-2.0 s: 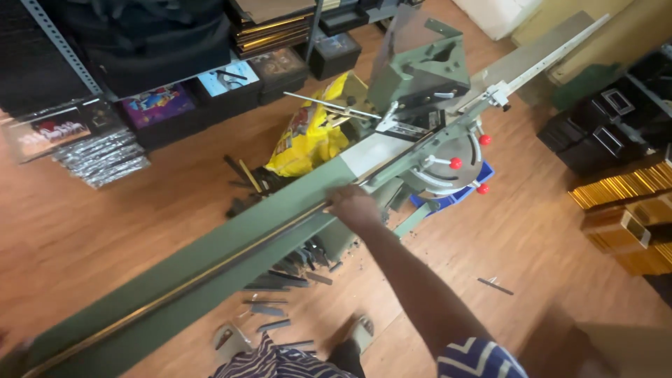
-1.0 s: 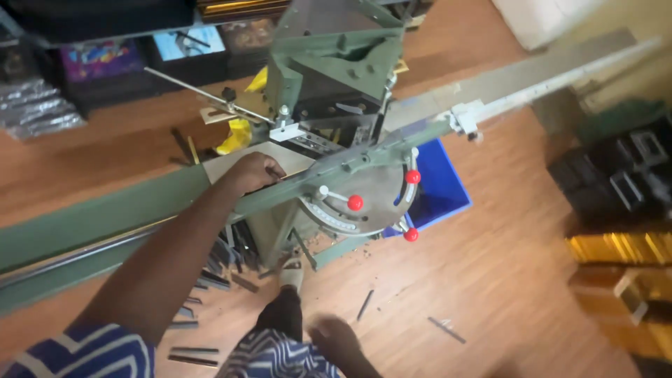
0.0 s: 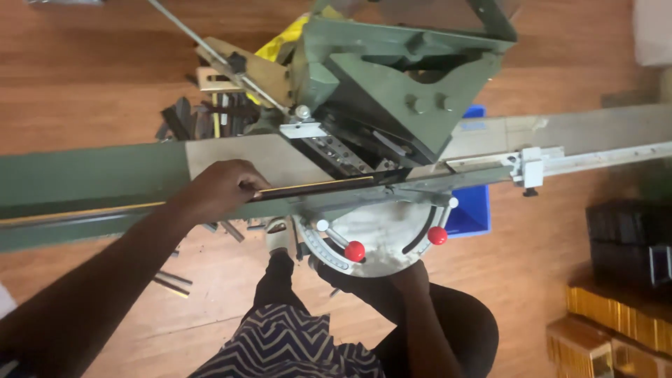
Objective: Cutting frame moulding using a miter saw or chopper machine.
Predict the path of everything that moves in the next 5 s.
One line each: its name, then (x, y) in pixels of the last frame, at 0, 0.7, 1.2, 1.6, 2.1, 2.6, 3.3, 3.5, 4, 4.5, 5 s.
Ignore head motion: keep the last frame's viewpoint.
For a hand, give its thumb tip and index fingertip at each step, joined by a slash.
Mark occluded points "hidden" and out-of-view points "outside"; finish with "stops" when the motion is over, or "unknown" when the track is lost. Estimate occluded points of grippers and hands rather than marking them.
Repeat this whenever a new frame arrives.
long black and gold moulding strip: (152, 208) (186, 198) (214, 195) (210, 194) (209, 189) (208, 192) (210, 193) (211, 198) (193, 199) (194, 203) (248, 193)
lever with red ball knob: (405, 272) (428, 260) (437, 243) (433, 249) (445, 230) (438, 242) (445, 237) (441, 245) (420, 267) stops
left hand: (256, 195)/(267, 189) (272, 191)/(262, 187) (271, 191)/(263, 188) (274, 187)/(261, 185) (270, 182)/(265, 185) (272, 186)/(264, 185) (273, 191)/(259, 187) (269, 191)/(264, 189) (305, 184)/(302, 184) (333, 186)/(323, 182) (244, 194)/(247, 185)
right hand: (384, 258)/(385, 247) (404, 250)/(412, 248) (418, 238)/(423, 234) (415, 236)/(422, 238) (423, 225)/(428, 220) (420, 231)/(427, 231) (427, 227)/(431, 226) (419, 236)/(429, 233) (399, 250)/(408, 249) stops

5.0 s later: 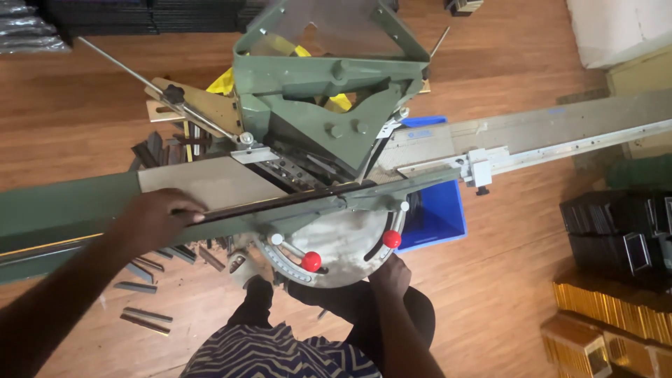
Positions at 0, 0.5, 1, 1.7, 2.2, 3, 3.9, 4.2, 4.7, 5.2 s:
long black and gold moulding strip: (205, 217) (220, 214) (207, 216) (192, 221) (183, 224) (173, 226) (142, 231) (130, 232) (160, 225) (172, 223)
lever with red ball knob: (391, 273) (389, 270) (401, 252) (401, 254) (409, 244) (412, 237) (377, 298) stops
short black moulding piece: hidden hidden hidden hidden hidden hidden (376, 178) (383, 178) (497, 201) (457, 225)
left hand: (201, 219)/(204, 210) (248, 201)/(248, 199) (239, 206)/(241, 203) (242, 205)/(244, 205) (241, 207)/(244, 207) (244, 210)/(241, 209) (236, 210)/(243, 201) (210, 216)/(209, 211) (291, 199)/(285, 192) (221, 212)/(223, 204)
right hand: (370, 259)/(378, 258) (369, 262)/(381, 259) (379, 250)/(389, 251) (383, 250)/(391, 247) (395, 243)/(399, 239) (400, 233)/(403, 226) (423, 226)/(425, 225) (413, 192)/(397, 176) (448, 191)/(455, 187) (440, 241)/(452, 232)

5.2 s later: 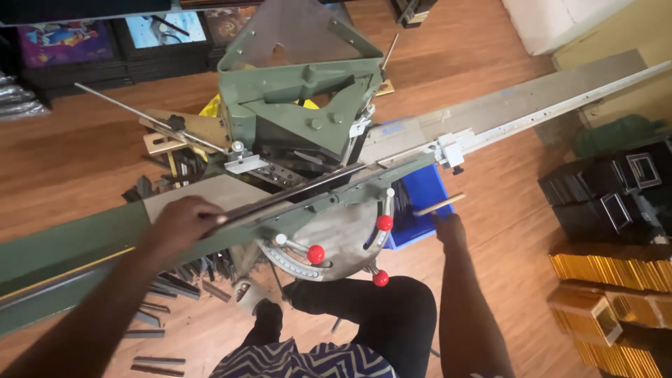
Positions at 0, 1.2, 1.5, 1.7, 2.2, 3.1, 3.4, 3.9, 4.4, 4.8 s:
long black and gold moulding strip: (178, 238) (190, 237) (187, 235) (183, 234) (184, 237) (179, 236) (173, 241) (163, 249) (160, 242) (177, 237)
lever with red ball knob: (380, 278) (394, 239) (393, 242) (394, 244) (400, 227) (400, 220) (402, 221) (379, 267) stops
short black moulding piece: hidden hidden hidden hidden hidden hidden (355, 171) (355, 171) (372, 171) (461, 196)
left hand: (222, 221)/(222, 215) (245, 209)/(249, 212) (247, 208)/(249, 212) (250, 205)/(253, 210) (247, 207)/(250, 210) (246, 204)/(247, 208) (251, 207)/(250, 208) (244, 212)/(251, 207) (207, 228)/(203, 224) (271, 201)/(272, 196)
right hand: (426, 220)/(436, 211) (373, 238)/(382, 238) (375, 242)/(383, 241) (376, 241)/(384, 242) (382, 228)/(388, 226) (383, 221)/(386, 215) (382, 223)/(386, 216) (389, 220)/(393, 212) (383, 173)/(367, 164) (426, 192)/(429, 196)

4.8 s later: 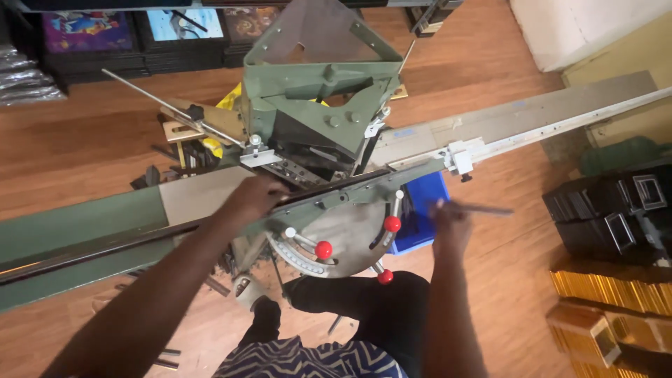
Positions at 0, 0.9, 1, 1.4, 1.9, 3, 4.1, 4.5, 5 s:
long black and gold moulding strip: (189, 228) (196, 230) (190, 231) (192, 231) (186, 234) (190, 230) (158, 236) (148, 234) (180, 226)
lever with red ball knob: (385, 276) (378, 272) (379, 272) (398, 243) (396, 249) (403, 221) (377, 269) stops
short black moulding piece: hidden hidden hidden hidden hidden hidden (364, 178) (393, 166) (427, 234)
left hand: (284, 199)/(286, 194) (252, 207)/(256, 207) (255, 207)/(258, 205) (248, 210)/(251, 213) (251, 207)/(256, 211) (251, 209)/(254, 211) (241, 211)/(249, 203) (183, 227)/(190, 220) (261, 200)/(265, 193)
right hand: (439, 202)/(442, 206) (355, 264)/(367, 258) (358, 260)/(370, 262) (381, 240)/(388, 242) (378, 243)/(386, 245) (385, 227)/(390, 222) (412, 187)/(413, 166) (393, 182)/(382, 168) (398, 240)/(401, 234)

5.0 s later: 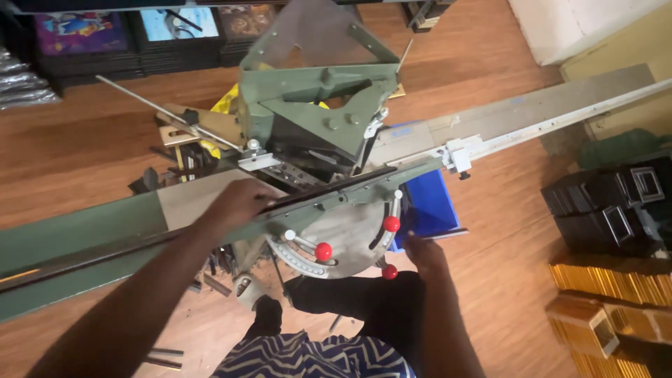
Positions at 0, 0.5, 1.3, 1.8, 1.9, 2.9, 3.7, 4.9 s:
long black and gold moulding strip: (189, 232) (201, 228) (195, 237) (185, 240) (187, 241) (189, 241) (180, 244) (175, 239)
lever with red ball knob: (390, 271) (390, 271) (404, 238) (407, 240) (408, 233) (411, 229) (403, 260) (394, 264)
short black moulding piece: hidden hidden hidden hidden hidden hidden (373, 182) (477, 198)
left hand: (271, 204)/(274, 197) (253, 213)/(256, 206) (251, 212)/(253, 216) (255, 213)/(255, 212) (256, 208)/(259, 210) (255, 201)/(257, 211) (259, 217)/(262, 215) (256, 211)/(256, 206)
right hand: (408, 242)/(410, 235) (399, 255)/(395, 246) (384, 239)/(391, 238) (388, 236)/(394, 237) (389, 233)/(395, 232) (389, 234)/(394, 228) (382, 249)/(394, 248) (439, 186)/(445, 187)

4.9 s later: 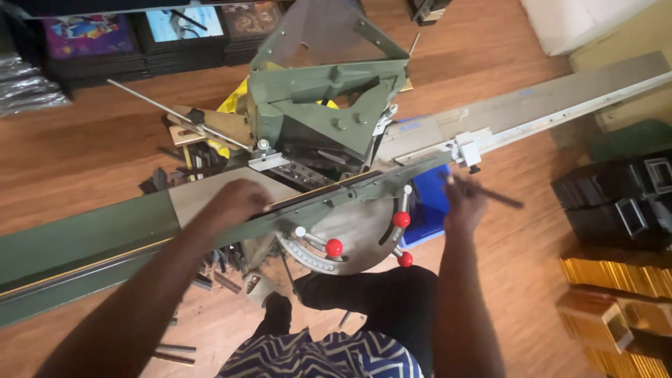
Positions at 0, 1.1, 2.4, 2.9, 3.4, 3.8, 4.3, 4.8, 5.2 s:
long black and gold moulding strip: (189, 236) (199, 236) (210, 237) (213, 233) (206, 236) (202, 236) (198, 238) (178, 244) (178, 239)
lever with red ball knob: (404, 258) (402, 256) (415, 239) (414, 233) (415, 233) (418, 226) (419, 226) (393, 270) (388, 279)
left hand: (266, 208)/(267, 203) (258, 212)/(260, 213) (254, 224)/(248, 219) (260, 220)/(255, 218) (262, 219)/(255, 217) (264, 218)/(257, 216) (264, 219)/(259, 217) (268, 211)/(266, 212) (264, 212)/(263, 207)
right hand: (448, 181)/(453, 181) (381, 248)/(390, 246) (390, 237)/(399, 236) (392, 232)/(399, 227) (395, 230)/(401, 227) (393, 226)/(401, 223) (393, 229)/(403, 224) (374, 279)/(374, 266) (399, 181)/(388, 166)

